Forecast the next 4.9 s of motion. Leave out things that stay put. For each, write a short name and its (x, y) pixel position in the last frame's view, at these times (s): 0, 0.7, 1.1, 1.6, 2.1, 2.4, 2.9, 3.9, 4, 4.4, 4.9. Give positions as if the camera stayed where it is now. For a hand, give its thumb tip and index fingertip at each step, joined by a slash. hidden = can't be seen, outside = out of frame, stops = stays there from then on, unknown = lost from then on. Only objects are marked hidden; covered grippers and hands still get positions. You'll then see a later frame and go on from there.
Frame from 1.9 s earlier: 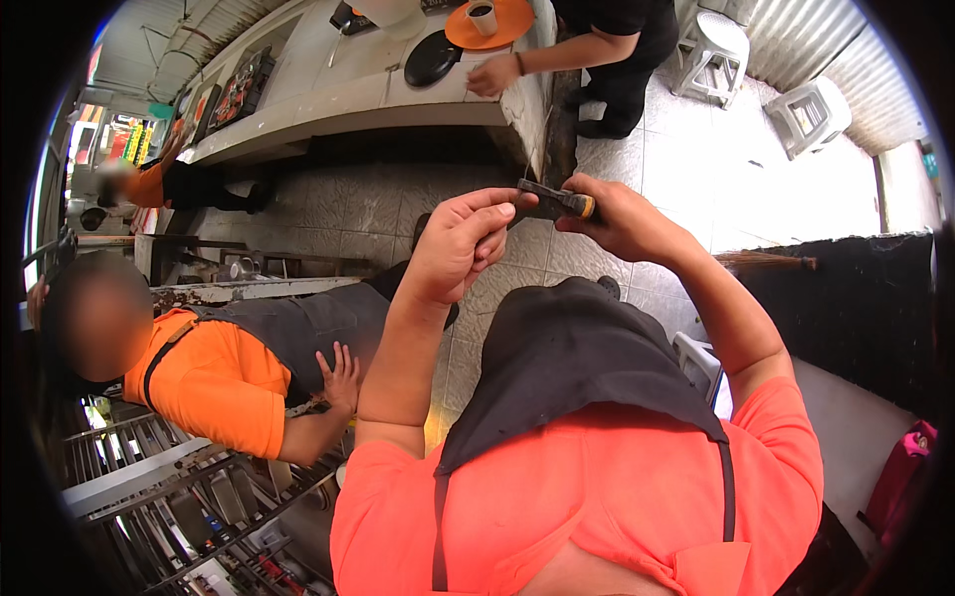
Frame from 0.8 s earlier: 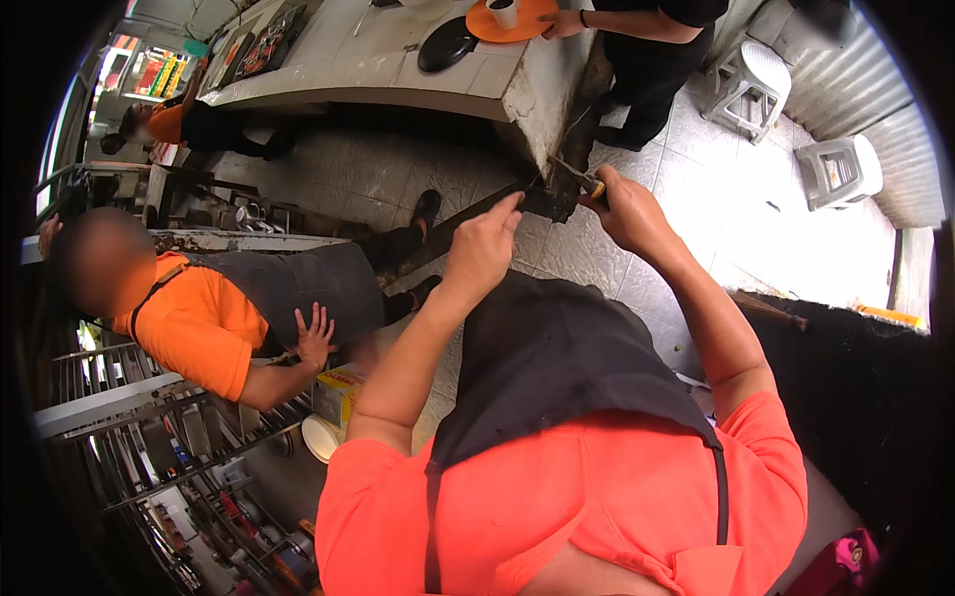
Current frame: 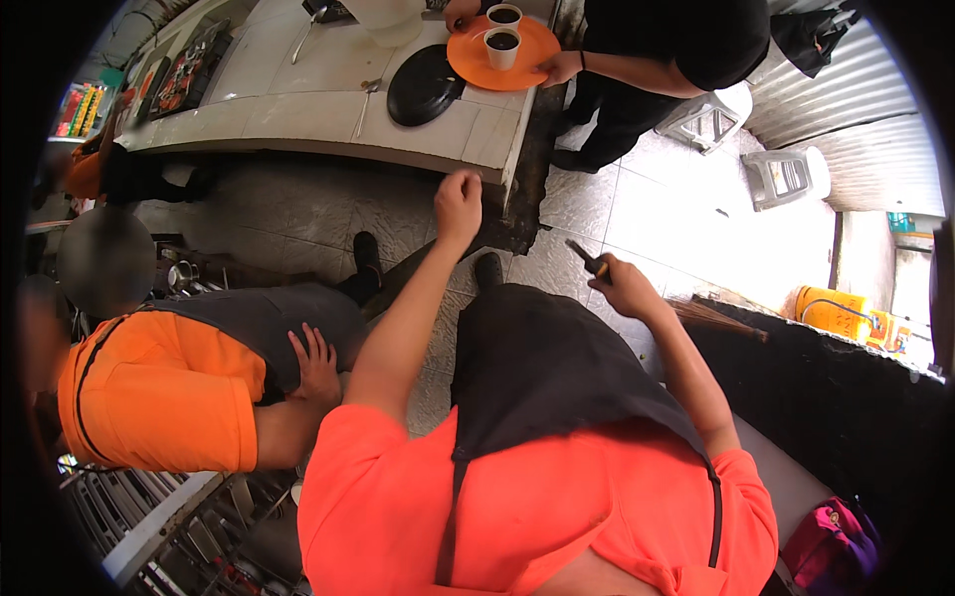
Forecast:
pliers with yellow and black handles: (589, 262) (586, 294) (595, 310) (626, 353) (625, 353) (608, 327) (579, 290) (595, 373) (595, 376) (599, 402) (684, 466)
thin metal wire: (533, 226) (463, 154) (452, 148) (462, 139) (472, 130) (467, 135) (457, 192) (579, 259) (589, 283) (616, 367) (623, 414)
left hand: (474, 176)/(474, 176) (465, 167)/(458, 169) (451, 158)/(443, 158) (444, 155)/(434, 156) (469, 150)/(454, 151) (471, 159)/(459, 158) (453, 206)/(455, 211) (565, 265)/(563, 261) (574, 287)/(571, 283) (601, 373)/(602, 370) (666, 428)/(663, 425)
right hand: (592, 282)/(602, 269) (587, 312)/(599, 301) (596, 327)/(607, 318) (628, 374)/(632, 364) (625, 368)/(632, 362) (611, 343)/(617, 335) (583, 304)/(589, 300) (581, 387)/(589, 385) (583, 389)/(587, 383) (600, 404)/(592, 399) (680, 466)/(676, 455)

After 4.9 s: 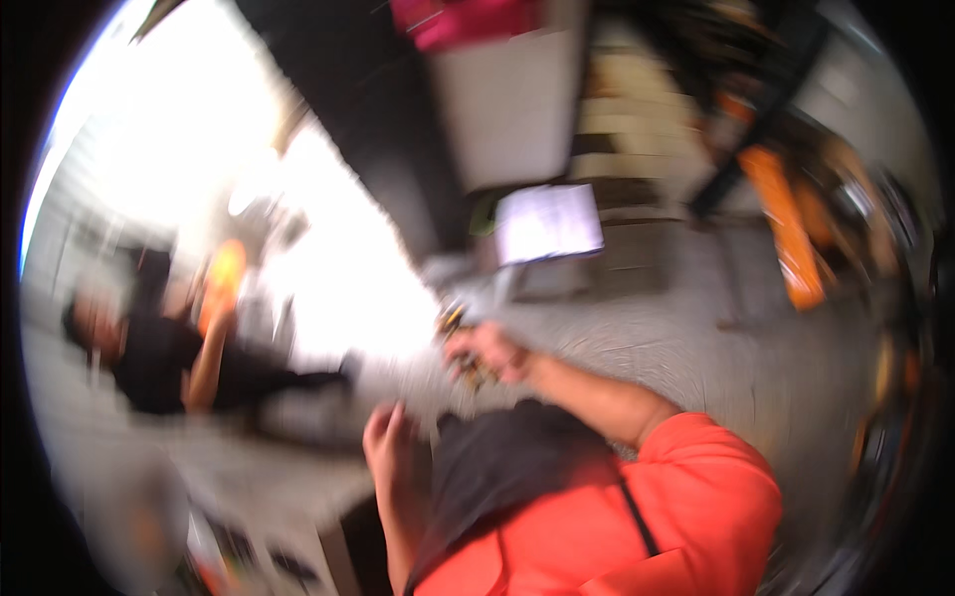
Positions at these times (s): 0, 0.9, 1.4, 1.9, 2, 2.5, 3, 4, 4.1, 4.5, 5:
pliers with yellow and black handles: (455, 331) (575, 384) (532, 351) (488, 345) (467, 331) (324, 287) (247, 282) (242, 150) (244, 141) (257, 99) (281, 59)
thin metal wire: (427, 433) (503, 384) (473, 369) (453, 378) (436, 364) (297, 320) (244, 315) (227, 173) (226, 162) (238, 114) (267, 66)
left hand: (401, 409)/(405, 407) (490, 384)/(496, 381) (453, 377)/(458, 376) (448, 387)/(453, 384) (429, 373)/(434, 367) (293, 331)/(303, 331) (240, 314)/(248, 316) (223, 181)/(225, 184) (223, 166)/(224, 168) (233, 115)/(237, 116) (263, 63)/(266, 66)
right hand: (452, 345)/(445, 352) (563, 382)/(545, 374) (500, 354)/(500, 356) (467, 362)/(467, 360) (445, 350)/(445, 347) (311, 309)/(314, 306) (240, 296)/(245, 296) (234, 158)/(235, 161) (236, 149)/(239, 152) (251, 106)/(253, 108) (275, 64)/(275, 66)

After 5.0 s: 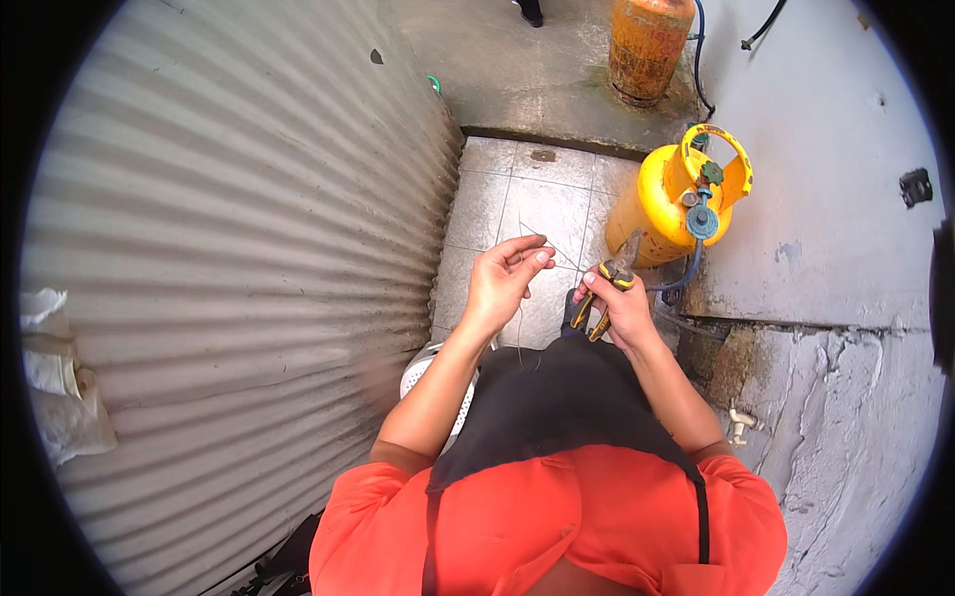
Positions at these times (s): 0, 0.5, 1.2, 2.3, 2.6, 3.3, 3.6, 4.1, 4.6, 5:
pliers with yellow and black handles: (616, 274) (542, 51) outside outside outside outside (232, 10) (194, 52) (163, 97) (148, 129)
thin metal wire: (555, 261) (500, 62) outside outside outside (243, 6) (225, 20) (192, 58) (162, 105) (148, 135)
left hand: (545, 253)/(540, 240) (498, 44)/(499, 46) outside outside outside (236, 9)/(240, 6) (219, 23)/(222, 20) (185, 64)/(187, 61) (158, 110)/(159, 106) (145, 140)/(145, 136)
right hand: (587, 276)/(584, 279) (522, 57)/(524, 62) outside outside outside outside (230, 14)/(231, 15) (193, 55)/(194, 56) (163, 100)/(164, 100) (148, 131)/(149, 131)

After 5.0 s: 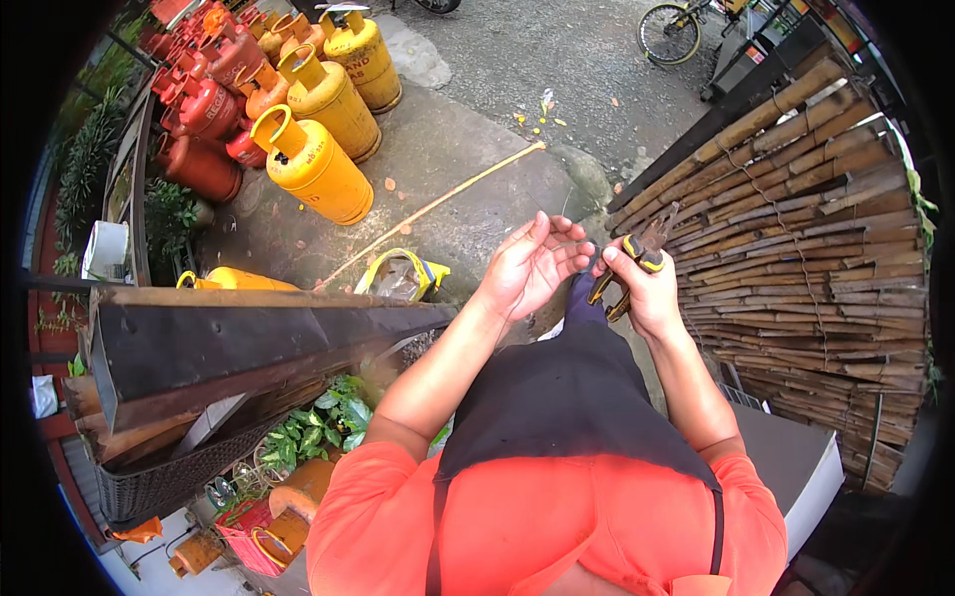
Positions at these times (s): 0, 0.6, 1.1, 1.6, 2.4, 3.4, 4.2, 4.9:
pliers with yellow and black handles: (639, 255) outside outside outside outside outside hidden hidden
thin metal wire: (540, 253) (456, 15) outside outside (365, 36) outside (390, 3) outside
left hand: (532, 213)/(564, 223) outside outside outside (364, 35)/(362, 36) outside outside outside
right hand: (611, 250)/(607, 254) (484, 2)/(485, 5) outside outside outside outside (393, 12)/(396, 12) outside

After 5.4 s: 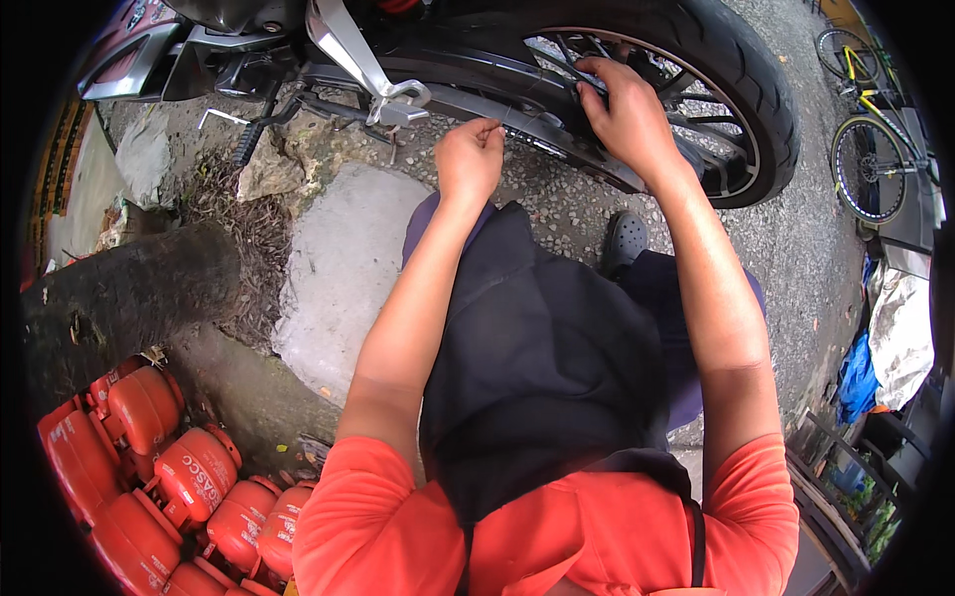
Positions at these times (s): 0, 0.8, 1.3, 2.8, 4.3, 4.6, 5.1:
thin metal wire: (510, 116) (529, 91) (534, 90) (546, 93) (517, 101) stops
left hand: (499, 130)/(495, 125) (525, 107)/(520, 107) (543, 110)/(537, 108) (550, 112)/(547, 109) (492, 144)/(494, 141) (488, 144)/(489, 139) (484, 146)/(485, 141)
right hand: (581, 80)/(583, 65) (567, 80)/(554, 86) (559, 81)/(548, 84) (573, 80)/(557, 81) (564, 86)/(552, 74) (548, 57)/(543, 63) (554, 57)/(549, 66)

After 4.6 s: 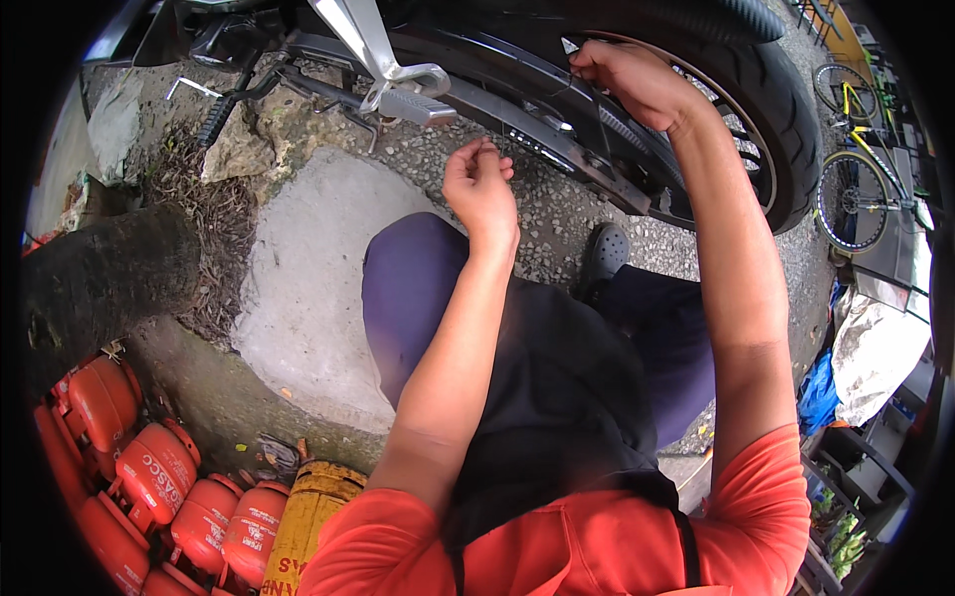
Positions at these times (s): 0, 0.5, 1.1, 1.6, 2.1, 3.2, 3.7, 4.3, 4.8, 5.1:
thin metal wire: (522, 103) (525, 100) (523, 100) (523, 98) (524, 99) (521, 100) (516, 98) (496, 108) stops
right hand: (573, 60)/(565, 65) (577, 61)/(568, 69) (580, 62)/(567, 68) (573, 63)/(567, 71) (573, 67)/(562, 67) (565, 75)/(564, 81) (576, 83)/(585, 79) (573, 80)/(588, 72) stops

